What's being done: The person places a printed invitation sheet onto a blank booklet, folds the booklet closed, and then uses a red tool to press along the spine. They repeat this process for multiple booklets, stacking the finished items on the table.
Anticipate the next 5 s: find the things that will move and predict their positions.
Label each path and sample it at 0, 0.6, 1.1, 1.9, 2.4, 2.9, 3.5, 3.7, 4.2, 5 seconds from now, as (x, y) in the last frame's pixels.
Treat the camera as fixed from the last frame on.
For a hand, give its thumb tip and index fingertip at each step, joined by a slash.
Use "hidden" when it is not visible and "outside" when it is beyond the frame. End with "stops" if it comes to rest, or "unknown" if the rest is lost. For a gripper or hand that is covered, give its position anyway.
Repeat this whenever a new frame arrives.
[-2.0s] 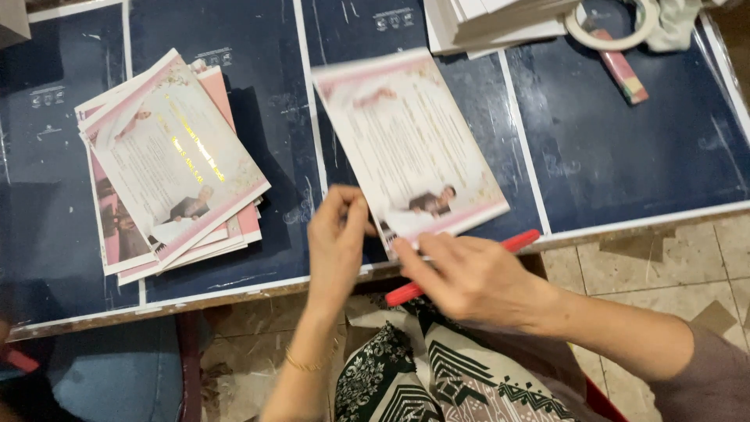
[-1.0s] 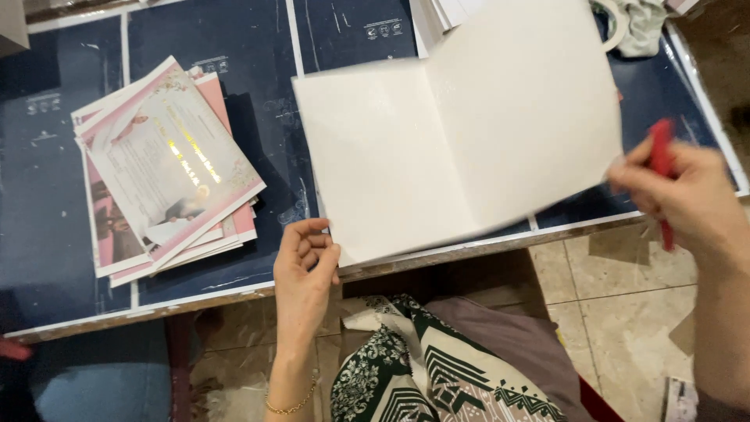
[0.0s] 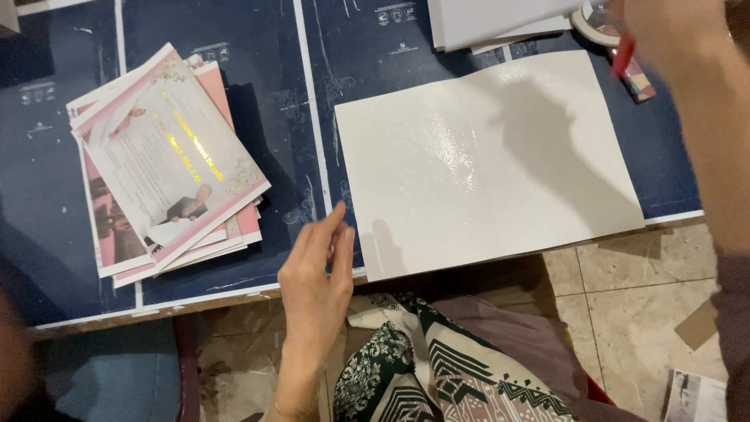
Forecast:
red pen-like tool: (624, 96) (546, 211) (541, 211) (578, 301) (542, 230) (502, 223) (445, 68) (518, 161) (616, 166) (612, 166)
pink folded invitation cover: (486, 164) (510, 161) (482, 162) (495, 175) (435, 165) (435, 167) (443, 174) (443, 174) (389, 220) (156, 186)
blank white insert board: (458, 65) (411, 163) (406, 181) (423, 196) hidden hidden hidden hidden hidden hidden
left hand: (349, 235)/(342, 205) (358, 235)/(348, 198) (358, 232)/(344, 188) (381, 259)/(371, 205) (374, 219)/(366, 172) (395, 252)/(383, 195) (396, 253)/(388, 203) (401, 258)/(391, 206) (255, 254)/(265, 222) outside

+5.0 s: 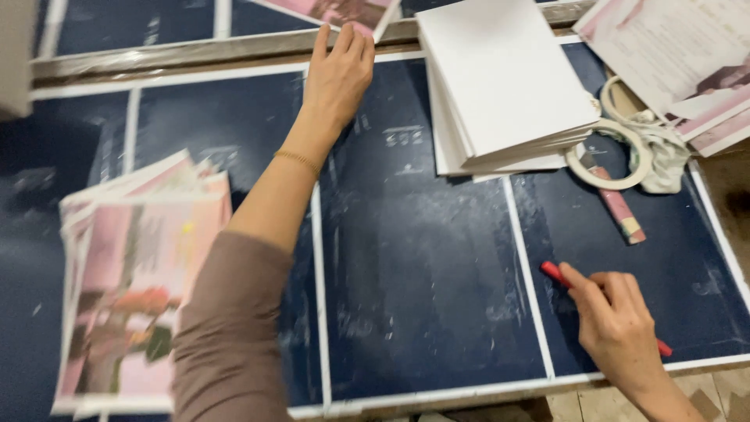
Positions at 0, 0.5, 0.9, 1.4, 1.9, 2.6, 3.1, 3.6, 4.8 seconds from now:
red pen-like tool: (606, 308) (607, 307) (581, 412) outside (464, 405) (672, 251) hidden hidden (539, 364)
pink folded invitation cover: (352, 14) (393, 129) (438, 253) (443, 288) (441, 299) (477, 297) (486, 304) (481, 309) (481, 309)
blank white insert board: (506, 73) (506, 73) (506, 73) (506, 73) (506, 73) (506, 73) hidden hidden (407, 266)
left hand: (351, 59)/(362, 39) (339, 10)/(347, 8) (349, 152)/(352, 165) (352, 386)/(359, 351) (405, 405)/(397, 362) (354, 395)/(352, 344) (355, 395)/(354, 342) (362, 391)/(359, 350) (373, 396)/(360, 334)
right hand: (577, 288)/(563, 267) (578, 288)/(564, 267) (529, 388)/(571, 350) (452, 417)/(446, 409) outside (644, 261)/(665, 245) unknown

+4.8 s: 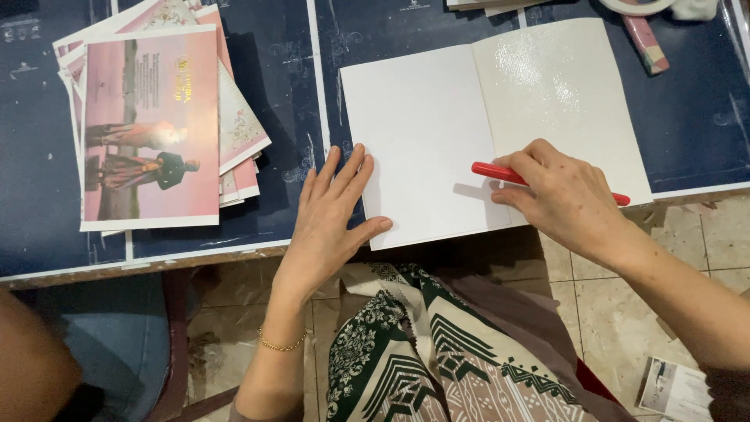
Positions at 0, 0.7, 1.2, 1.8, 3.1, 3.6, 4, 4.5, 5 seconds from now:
red pen-like tool: (551, 184) (573, 238) (525, 192) (454, 178) (583, 181) (641, 148) (641, 153) (641, 146) (638, 142)
pink folded invitation cover: (495, 131) (539, 117) (449, 130) (448, 129) (458, 141) (218, 98) (178, 109) stops
blank white insert board: (416, 147) (430, 142) (375, 105) hidden hidden hidden hidden hidden hidden
left hand: (385, 218)/(371, 157) (401, 212)/(389, 150) (410, 214)/(398, 155) (415, 217)/(378, 139) (414, 253)/(409, 173) (112, 129)/(110, 124) (110, 129)/(146, 95) outside outside
right hand: (494, 194)/(501, 168) (554, 227)/(526, 218) (469, 209)/(456, 180) (407, 160)/(389, 143) (564, 169)/(526, 157) (609, 122)/(600, 105) (613, 125)/(602, 109) (612, 122)/(602, 102) (612, 117)/(603, 95)

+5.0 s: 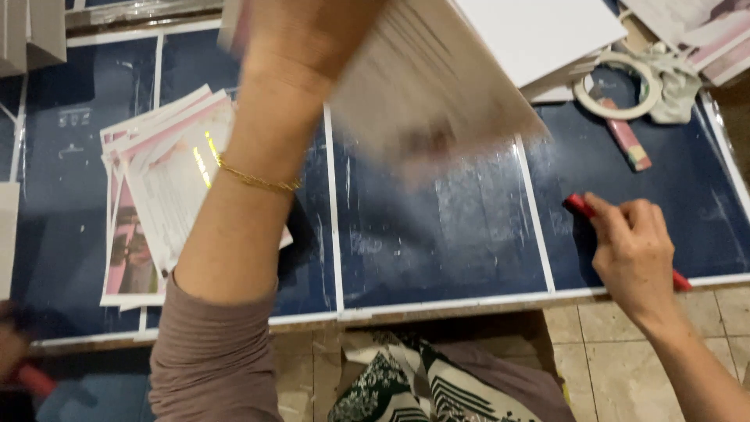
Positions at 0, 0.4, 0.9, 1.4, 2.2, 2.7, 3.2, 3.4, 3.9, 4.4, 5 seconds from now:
red pen-like tool: (628, 243) (548, 323) (498, 351) (481, 329) (645, 88) (639, 128) (630, 186) (586, 255) (536, 273) (538, 274) (518, 353)
pink folded invitation cover: (422, 88) (446, 275) (457, 241) (462, 242) (485, 223) (493, 224) (491, 213) stops
blank white insert board: (541, 33) (541, 33) (541, 33) (541, 33) (541, 33) (521, 69) (490, 123) (441, 202) (403, 224) (405, 243) (412, 247)
left hand: (373, 36)/(394, 26) (392, 187)/(431, 160) (380, 353)/(384, 307) (426, 325)/(413, 283) (367, 301)/(362, 261) (367, 302)/(367, 284) (365, 281)/(333, 231) (366, 279)/(353, 230) (350, 287)/(343, 247) (373, 304)/(361, 247) (379, 318)/(364, 258)
right hand: (602, 215)/(592, 196) (490, 333)/(500, 311) (464, 350)/(466, 355) (459, 357)/(490, 352) (616, 104)/(650, 108) unknown

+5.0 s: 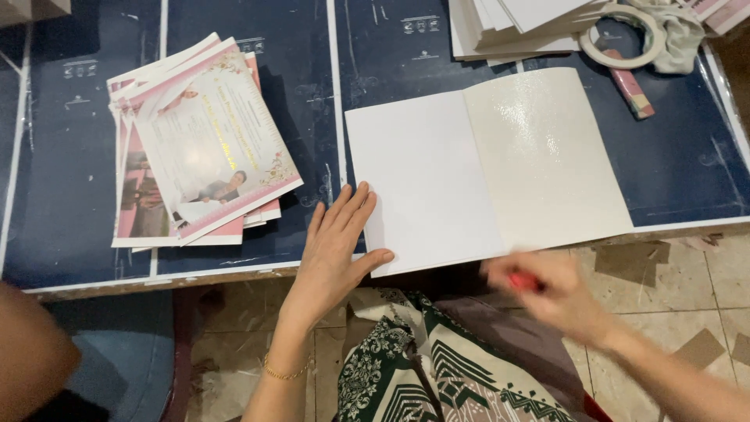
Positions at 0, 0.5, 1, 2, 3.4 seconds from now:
red pen-like tool: (524, 280) (563, 248) (533, 222) (450, 124) (586, 153)
pink folded invitation cover: (490, 170) (489, 153) (450, 161) (461, 180) (239, 136)
blank white insert board: (422, 182) (429, 168) (378, 138) hidden hidden
left hand: (389, 252)/(374, 194) (412, 216)/(405, 179) (410, 231)/(398, 181) (410, 248)/(400, 191) (120, 90)/(66, 71)
right hand: (495, 286)/(486, 278) (544, 241)/(518, 232) (475, 233)/(468, 204) (406, 120)/(400, 120) (550, 140)/(529, 108)

